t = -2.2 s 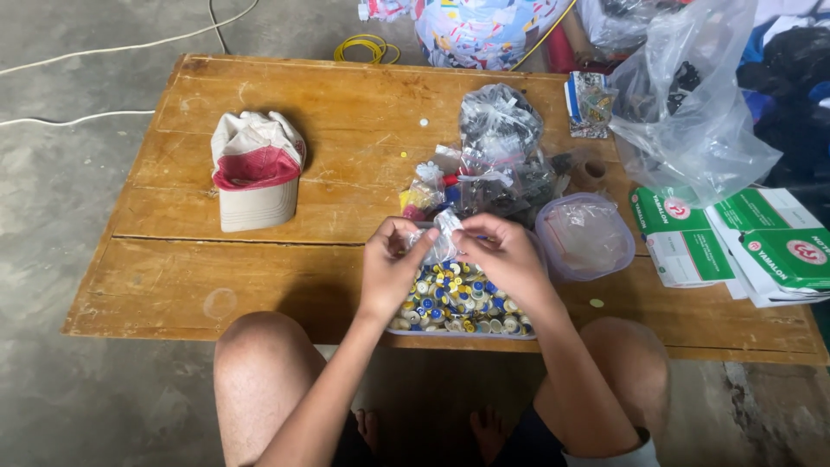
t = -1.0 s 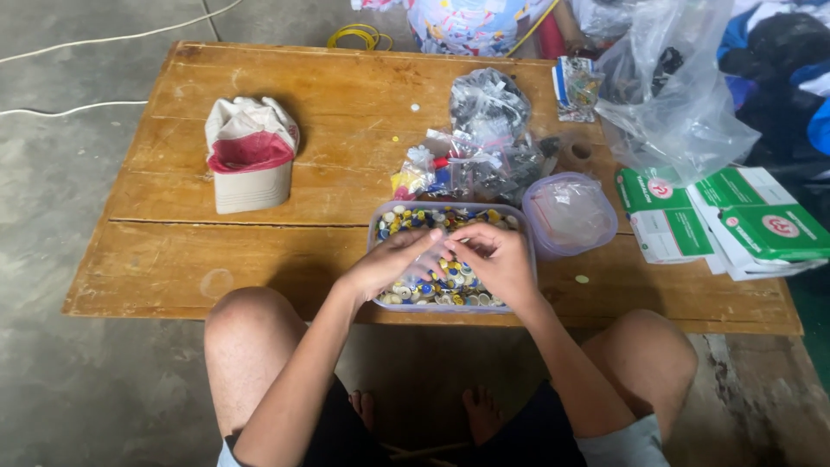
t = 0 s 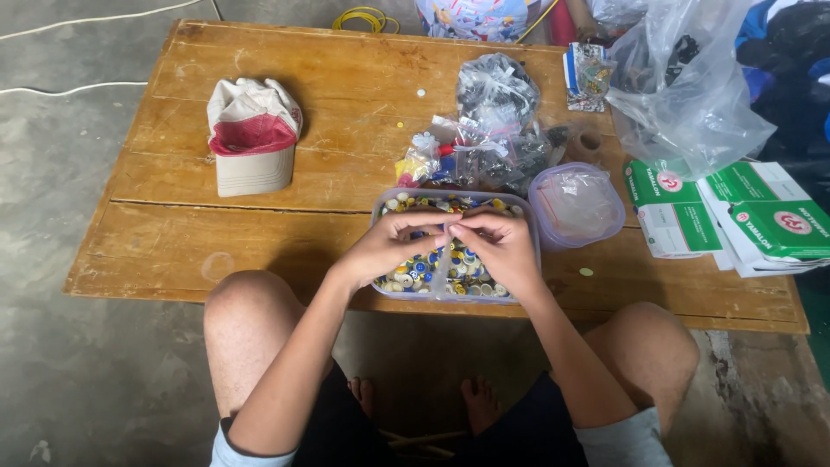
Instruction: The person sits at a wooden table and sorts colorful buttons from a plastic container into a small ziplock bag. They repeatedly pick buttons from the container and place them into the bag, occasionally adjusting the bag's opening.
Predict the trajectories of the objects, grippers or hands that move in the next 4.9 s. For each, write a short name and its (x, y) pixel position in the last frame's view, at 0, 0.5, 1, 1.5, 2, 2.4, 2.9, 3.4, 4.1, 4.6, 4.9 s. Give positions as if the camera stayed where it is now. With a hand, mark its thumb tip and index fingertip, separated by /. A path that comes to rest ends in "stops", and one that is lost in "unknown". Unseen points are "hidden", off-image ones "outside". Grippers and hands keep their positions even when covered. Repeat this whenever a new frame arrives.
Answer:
small clear ziplock bag: (442, 259) (421, 256) (436, 221) (424, 229) (427, 231) (428, 230) (430, 233) (429, 231) (426, 219) (428, 223) (430, 228)
white button: hidden hidden hidden hidden hidden (475, 233) (454, 223) hidden hidden hidden hidden
left hand: (446, 241)/(461, 211) (425, 201)/(451, 222) (432, 216)/(439, 237) (440, 251)/(437, 209) (440, 253)/(440, 214) (441, 253)/(441, 213) (445, 254)/(445, 212) (443, 252)/(444, 211) (443, 226)/(438, 198) (446, 241)/(441, 202) (447, 241)/(446, 209)
right hand: (454, 230)/(451, 223) (454, 243)/(448, 240) (463, 232)/(447, 210) (468, 256)/(459, 245) (476, 240)/(465, 221) (468, 238)/(463, 234) (462, 228)/(459, 216) (462, 220)/(452, 213) (464, 234)/(470, 223) (467, 218)/(465, 213) (459, 224)/(442, 217)

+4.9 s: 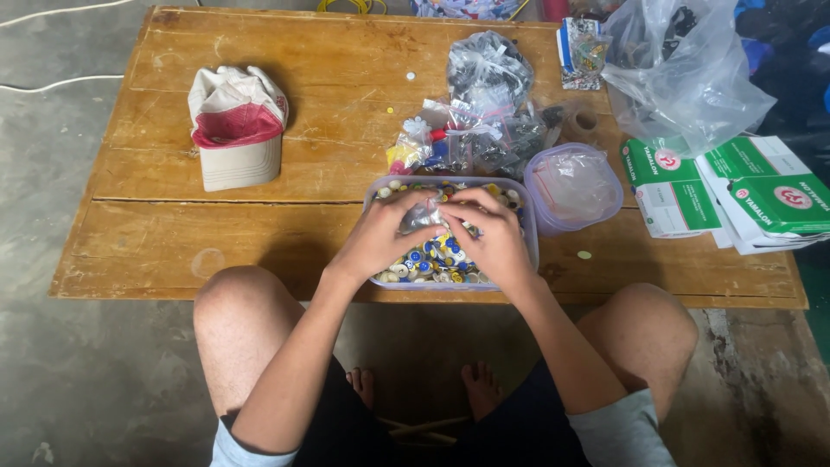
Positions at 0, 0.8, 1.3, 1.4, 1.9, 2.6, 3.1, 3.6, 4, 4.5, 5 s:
small clear ziplock bag: (423, 215) (422, 210) (432, 230) (433, 230) (429, 223) (430, 215) (427, 210) (419, 208) stops
left hand: (440, 229)/(439, 195) (441, 224)/(440, 196) (439, 247)/(447, 219) (438, 246)/(448, 219) (444, 239)/(445, 211) (447, 219)/(447, 202) (444, 219)/(445, 196) (431, 203)/(440, 196) (436, 208)/(439, 200) (441, 217)/(440, 201) (439, 226)/(443, 197)
right hand: (452, 210)/(435, 204) (461, 251)/(453, 239) (460, 238)/(454, 225) (461, 237)/(458, 223) (450, 227)/(460, 213) (452, 209)/(458, 193) (453, 214)/(446, 198) (446, 263)/(445, 244) (446, 262)/(449, 251) (447, 251)/(441, 246) (449, 228)/(445, 213)

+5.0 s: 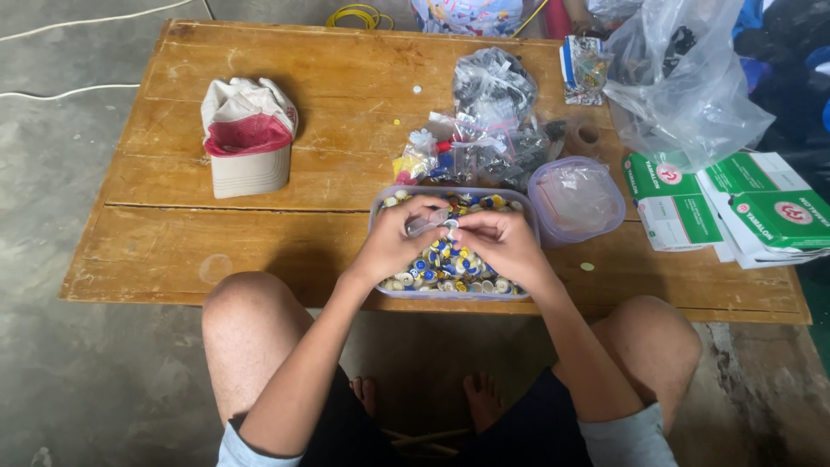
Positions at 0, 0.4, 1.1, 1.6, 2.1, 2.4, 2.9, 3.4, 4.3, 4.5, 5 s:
small clear ziplock bag: (427, 222) (426, 224) (429, 225) (437, 233) (435, 226) (438, 234) (434, 233) (444, 220) (421, 204) (423, 210) (432, 217)
left hand: (444, 235)/(448, 207) (447, 234)/(452, 212) (439, 234)/(447, 212) (439, 240)/(457, 222) (461, 251)/(453, 212) (464, 241)/(459, 237) (464, 248)/(459, 235) (461, 244)/(456, 227) (441, 205)/(436, 179) (441, 203)/(442, 188) (453, 218)/(449, 199)
right hand: (454, 237)/(450, 222) (460, 230)/(453, 217) (458, 235)/(451, 220) (458, 227)/(450, 228) (466, 220)/(465, 208) (460, 228)/(448, 223) (461, 238)/(444, 232) (466, 222)/(467, 218) stops

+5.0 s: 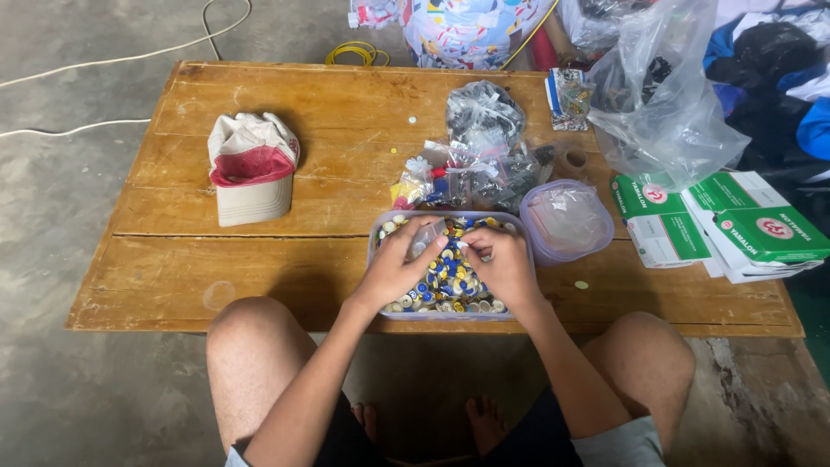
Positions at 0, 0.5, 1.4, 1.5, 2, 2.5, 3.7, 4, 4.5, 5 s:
small clear ziplock bag: (425, 239) (425, 238) (424, 239) (424, 239) (425, 240) (435, 248) (441, 251) (436, 242) (405, 226) (410, 229)
left hand: (445, 239)/(441, 222) (444, 248)/(444, 218) (442, 250)/(440, 221) (442, 252)/(442, 221) (443, 252)/(443, 223) (453, 253)/(461, 243) (456, 270)/(452, 227) (450, 256)/(439, 231) (411, 216)/(425, 218) (403, 208)/(427, 216)
right hand: (462, 249)/(459, 239) (454, 244)/(457, 227) (451, 247)/(449, 234) (452, 247)/(451, 233) (459, 246)/(458, 235) (455, 242)/(447, 246) (450, 244)/(452, 254) (467, 237)/(468, 231) (455, 260)/(440, 240) (451, 250)/(448, 244)

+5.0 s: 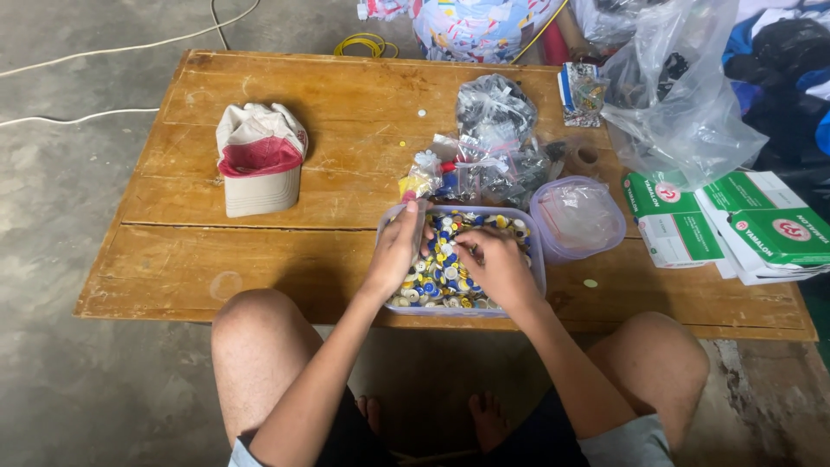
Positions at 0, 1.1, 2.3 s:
small clear ziplock bag: (419, 223) (440, 230) (432, 233)
left hand: (412, 202)/(435, 211) (456, 248)/(448, 211) (453, 242)/(453, 221)
right hand: (459, 246)/(456, 239) (475, 228)/(469, 218) (461, 234)/(459, 217)

